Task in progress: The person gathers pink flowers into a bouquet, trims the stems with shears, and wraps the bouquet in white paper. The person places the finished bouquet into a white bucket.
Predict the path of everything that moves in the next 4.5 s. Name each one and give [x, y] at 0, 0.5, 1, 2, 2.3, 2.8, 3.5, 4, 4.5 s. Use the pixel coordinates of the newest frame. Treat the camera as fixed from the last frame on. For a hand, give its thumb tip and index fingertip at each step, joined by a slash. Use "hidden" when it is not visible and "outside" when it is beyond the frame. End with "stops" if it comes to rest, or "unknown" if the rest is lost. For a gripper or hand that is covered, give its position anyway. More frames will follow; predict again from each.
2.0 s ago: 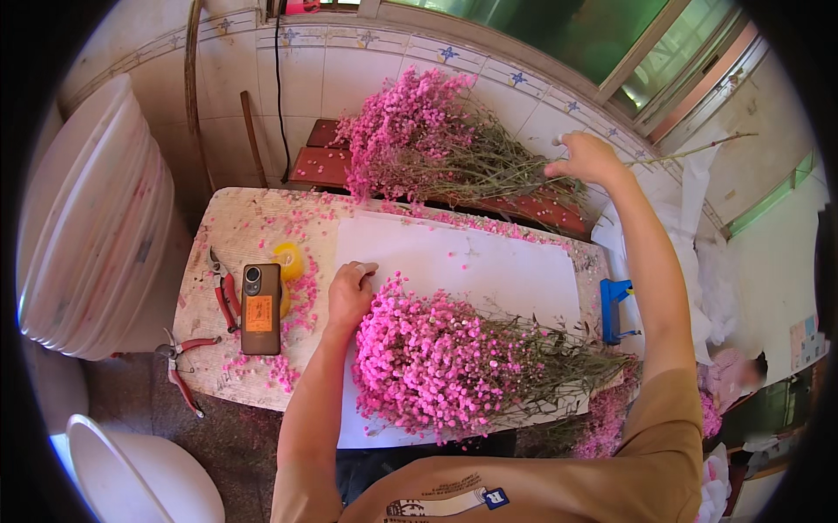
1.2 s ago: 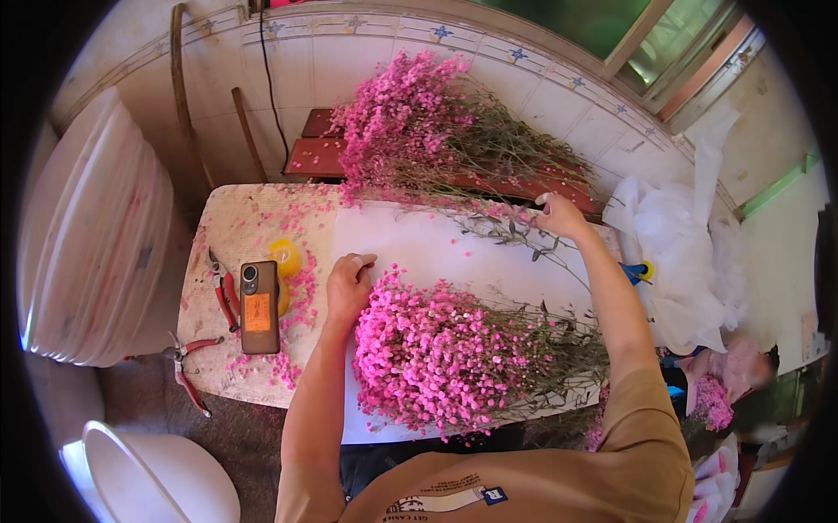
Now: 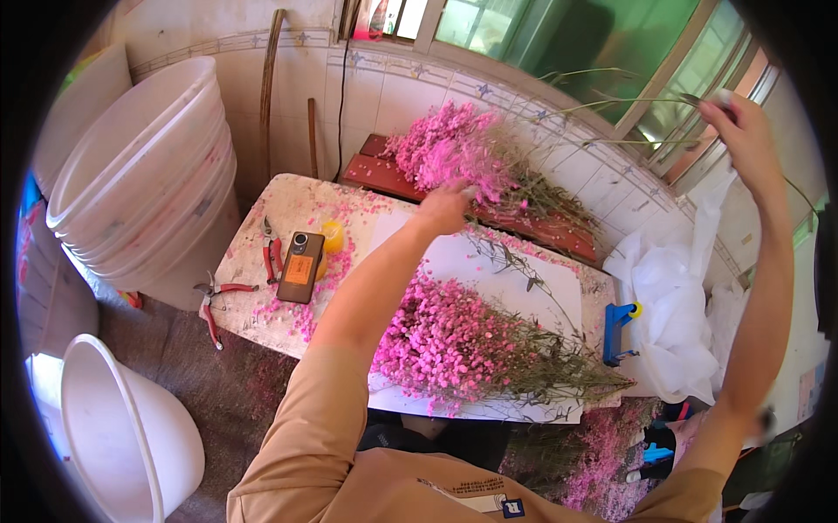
long pink flower sprig: [550, 124] [483, 230] [478, 299] hidden hidden hidden hidden hidden hidden
leafy pink flower sprig: [511, 261] [511, 261] [511, 261] [511, 261] [511, 261] [511, 261] [510, 266] [515, 214] [585, 94]
left hand: [457, 214]/[468, 189] [476, 256]/[487, 214] [468, 308]/[482, 276] [464, 337]/[471, 304] [472, 349]/[484, 313] [466, 342]/[473, 307] [470, 335]/[467, 304] [466, 338]/[464, 305] [484, 327]/[476, 289]
right hand: [702, 100]/[713, 119] [641, 320]/[640, 323] [558, 351]/[564, 302] [484, 343]/[473, 321] [488, 342]/[481, 334] [475, 346]/[463, 337] [553, 304]/[562, 301] [570, 208]/[579, 209] [749, 123]/[747, 117]

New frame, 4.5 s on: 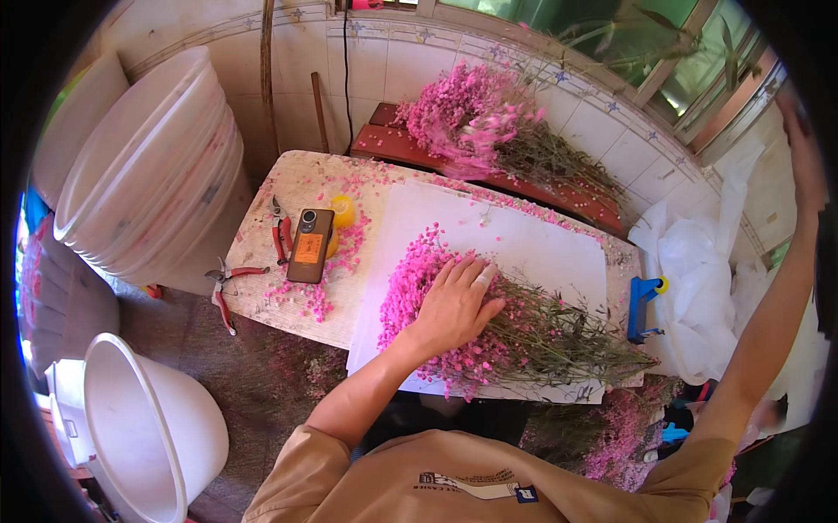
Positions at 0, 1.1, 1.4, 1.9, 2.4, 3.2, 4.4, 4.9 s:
pink flower bouquet: [495, 324] [495, 324] [495, 324] [495, 324] [495, 324] [495, 324] [464, 317] [455, 284]
leafy pink flower sprig: [602, 52] [551, 209] [540, 187] hidden hidden hidden hidden hidden
thin bare twig: hidden [421, 214] [421, 214] [421, 214] [421, 214] [421, 214] [415, 184] hidden
left hand: [501, 304]/[492, 263] [526, 205]/[546, 171] [481, 142]/[469, 98] [514, 374]/[550, 358] [516, 306]/[512, 268] [496, 306]/[493, 278] [389, 207]/[386, 199] [600, 345]/[600, 324]
right hand: [779, 96]/[775, 89] [589, 289]/[602, 206] [563, 236]/[552, 230] [542, 301]/[530, 286] [539, 312]/[518, 291] [591, 386]/[614, 326] [577, 361]/[584, 333] [595, 345]/[599, 322]

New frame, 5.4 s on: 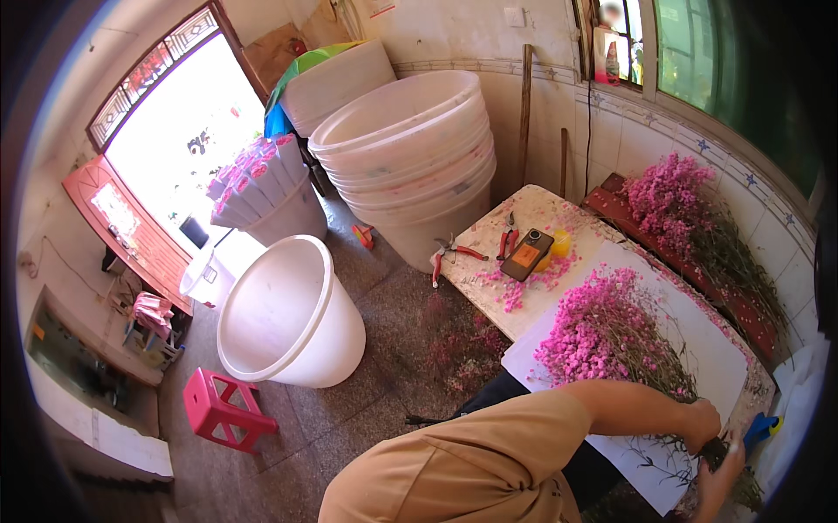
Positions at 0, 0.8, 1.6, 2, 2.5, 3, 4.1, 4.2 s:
pink flower bouquet: [626, 353] [637, 367] [691, 393] [679, 413] [681, 400] [688, 389] stops

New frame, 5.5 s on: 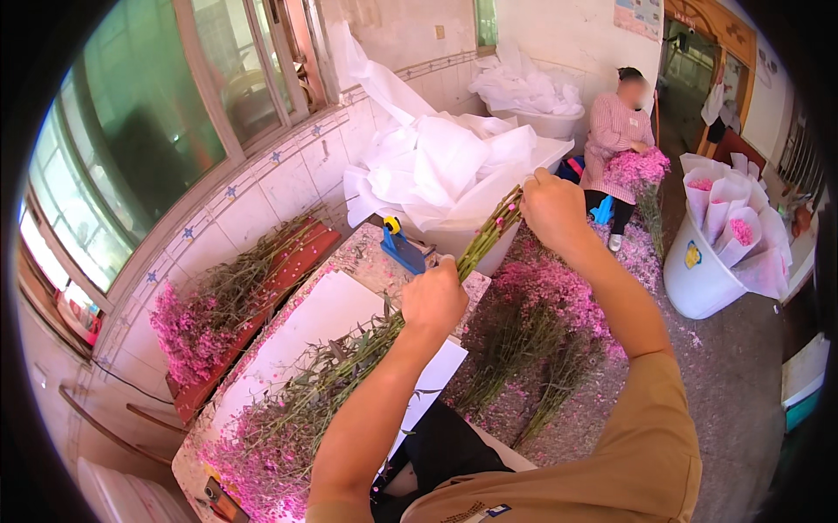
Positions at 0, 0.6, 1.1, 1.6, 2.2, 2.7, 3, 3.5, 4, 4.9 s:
pink flower bouquet: [327, 386] [326, 384] [321, 386] [319, 390] [326, 379] [321, 386] [311, 385] [308, 392] [308, 389] [309, 385]
rubber band: [520, 194] [512, 185] [517, 182] [545, 183] [571, 201] [588, 214] [556, 193] [538, 196] [535, 185] [539, 177]
left hand: [451, 285]/[445, 276] [442, 277]/[438, 273] [442, 277]/[436, 270] [458, 280]/[453, 275] [459, 291]/[453, 284] [446, 276]/[439, 268] stops
right hand: [527, 200]/[536, 197] [516, 196]/[521, 191] [505, 198]/[507, 202] [553, 157]/[556, 167] [532, 209]/[535, 204] [592, 210]/[592, 213] [556, 201]/[554, 198] [539, 200]/[535, 199] [532, 194]/[532, 198] [548, 191]/[538, 196]

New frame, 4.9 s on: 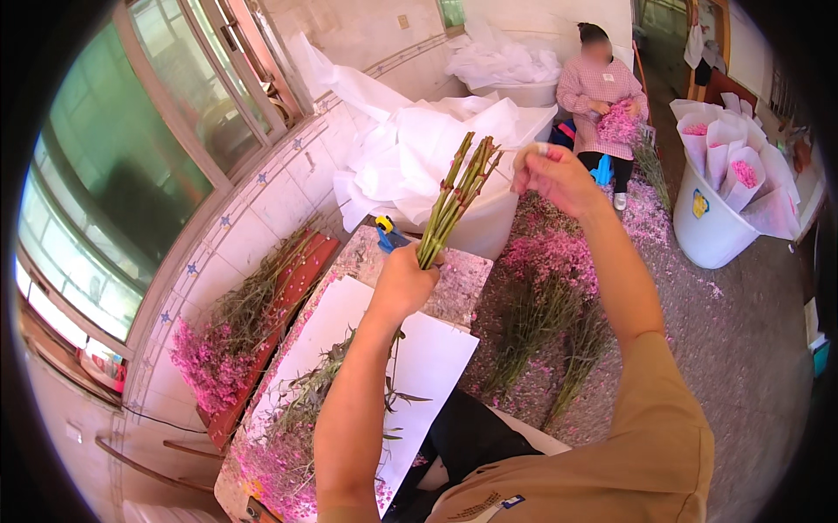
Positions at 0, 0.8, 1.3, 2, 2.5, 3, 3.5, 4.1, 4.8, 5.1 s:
pink flower bouquet: [318, 399] [318, 397] [326, 395] [321, 400] [329, 414] [361, 416] [334, 447] [335, 465] [336, 474] [336, 475]
rubber band: [511, 153] [494, 197] [502, 205] [456, 200] hidden hidden hidden hidden hidden hidden
left hand: [432, 271]/[436, 264] [440, 274]/[435, 266] [456, 289]/[454, 278] [429, 275]/[435, 269] [471, 288]/[449, 259] [429, 492]/[429, 475] [349, 492]/[360, 474] [357, 481]/[363, 464] [321, 481]/[315, 475] [318, 481]/[312, 475]
right hand: [523, 165]/[514, 173] [503, 214]/[505, 224] [491, 151]/[485, 157] [490, 211]/[488, 190] [499, 244]/[485, 237] [437, 263]/[447, 272] [278, 431]/[298, 415] [356, 478]/[318, 464] [361, 488]/[313, 471] [362, 489]/[312, 471]

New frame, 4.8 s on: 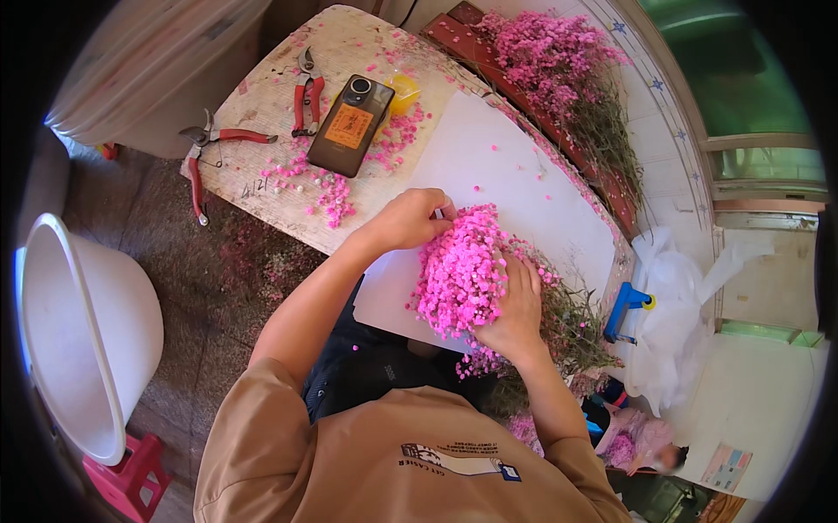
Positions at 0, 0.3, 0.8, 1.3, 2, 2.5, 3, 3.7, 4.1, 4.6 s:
left hand: [444, 228]/[451, 218] [448, 227]/[453, 216] [449, 221]/[450, 217] [444, 224]/[445, 222] [439, 220]/[445, 213] [443, 222]/[448, 218] [369, 314]/[383, 306] [445, 223]/[449, 217] [441, 220]/[449, 216] [435, 221]/[444, 216]

